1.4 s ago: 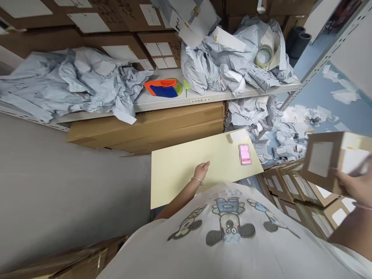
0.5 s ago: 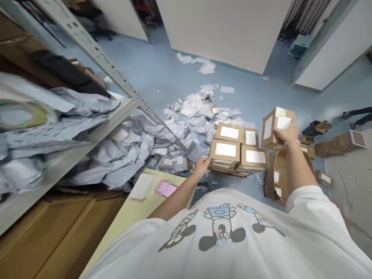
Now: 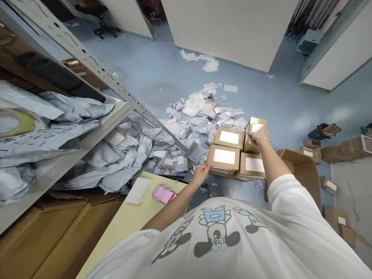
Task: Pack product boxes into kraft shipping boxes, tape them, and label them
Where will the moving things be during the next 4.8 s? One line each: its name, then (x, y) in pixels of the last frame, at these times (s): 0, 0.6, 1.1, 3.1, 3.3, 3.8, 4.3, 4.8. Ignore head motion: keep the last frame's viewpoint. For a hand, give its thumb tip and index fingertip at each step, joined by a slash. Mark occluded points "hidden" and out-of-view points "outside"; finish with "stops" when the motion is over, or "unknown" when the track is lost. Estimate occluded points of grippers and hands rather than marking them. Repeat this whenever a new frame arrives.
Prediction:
sealed kraft box with white labels: (266, 137) (249, 137) (239, 150) hidden hidden hidden hidden hidden
left hand: (211, 165)/(206, 174) (186, 171)/(183, 181) (118, 267)/(127, 278) unknown

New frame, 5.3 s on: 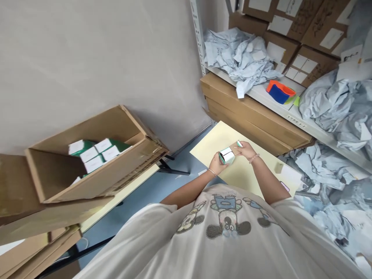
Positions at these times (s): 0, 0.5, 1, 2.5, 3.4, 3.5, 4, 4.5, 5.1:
green and white product box: (227, 156) (236, 153) (236, 149) (232, 151) (231, 143) (230, 141) (231, 137) (231, 137) (227, 147)
light green bottle: hidden hidden (234, 152) (238, 146) (262, 156) (260, 156) (247, 147) (244, 151) (230, 141)
left hand: (228, 164)/(224, 154) (235, 157)/(231, 152) (228, 150)/(229, 146) (233, 161)/(236, 148) (229, 154)/(229, 135) (230, 148)/(228, 133) (241, 162)/(241, 154) (232, 156)/(237, 145) (223, 144)/(221, 147)
right hand: (232, 147)/(233, 147) (241, 142)/(242, 145) (239, 154)/(242, 149) (235, 148)/(240, 143) (274, 140)/(260, 136) (267, 138)/(257, 135) (268, 136)/(259, 134) (254, 144)/(259, 144) (227, 147)/(229, 136)

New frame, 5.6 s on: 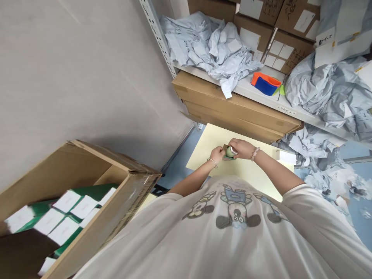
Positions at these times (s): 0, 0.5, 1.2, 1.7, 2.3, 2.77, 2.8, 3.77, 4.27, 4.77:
green and white product box: (228, 154) (230, 154) (230, 156) (229, 155) (229, 154) (228, 155) (228, 155) (216, 136) stops
orange and blue tape dispenser: (266, 84) (266, 84) (266, 84) (266, 84) (266, 84) (266, 84) (266, 84) (270, 93) (270, 160) (270, 166)
left hand: (223, 151)/(223, 154) (222, 151)/(221, 155) (225, 153)/(226, 149) (227, 158)/(228, 154) (227, 158)/(228, 154) (226, 160)/(227, 156) (225, 160)/(227, 155) (220, 131)/(220, 133) (238, 152)/(237, 155) (239, 164)/(238, 167)
right hand: (234, 157)/(229, 148) (229, 159)/(226, 151) (234, 156)/(233, 149) (232, 158)/(230, 156) (232, 159)/(229, 157) (232, 159)/(230, 157) (232, 158)/(230, 155) (269, 107)/(272, 102) (262, 166)/(264, 166) (262, 170)/(264, 169)

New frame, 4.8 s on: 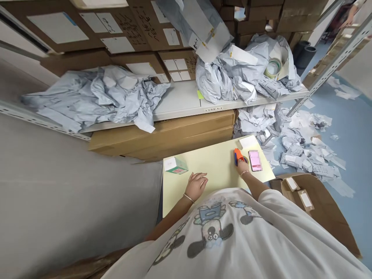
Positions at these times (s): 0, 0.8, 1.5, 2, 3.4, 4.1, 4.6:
left hand: (206, 180)/(208, 182) (206, 182)/(207, 185) outside outside outside unknown
right hand: (236, 166)/(238, 163) (227, 163)/(226, 165) outside outside outside unknown

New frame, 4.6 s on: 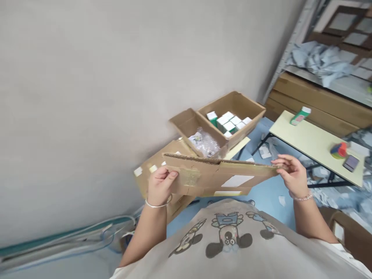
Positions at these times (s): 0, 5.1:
kraft shipping box with old tape: (218, 176) (320, 132)
left hand: (177, 172)/(175, 174) (318, 130)/(316, 124)
right hand: (275, 169)/(277, 158) (329, 136)/(326, 134)

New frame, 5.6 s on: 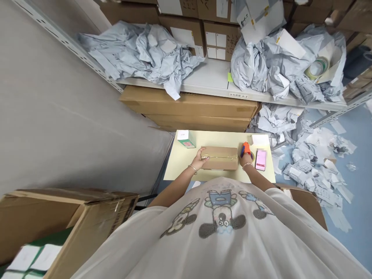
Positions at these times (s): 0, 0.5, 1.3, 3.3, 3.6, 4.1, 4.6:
orange and blue tape dispenser: (246, 151) (249, 148) (217, 158) (245, 159) (248, 159) (248, 161) (247, 163)
kraft shipping box with old tape: (220, 158) (221, 160) (219, 166) (222, 160) stops
left hand: (210, 158)/(206, 149) (212, 159)/(208, 151) (204, 148)/(209, 153) (208, 156)/(206, 148) (222, 162)/(222, 151) (222, 162)/(221, 151) (225, 165)/(228, 157)
right hand: (239, 154)/(241, 155) (253, 149)/(250, 154) (219, 152)/(231, 158) (245, 157)/(255, 160) (251, 156)/(259, 161) (246, 158)/(254, 158) (245, 160)/(249, 165)

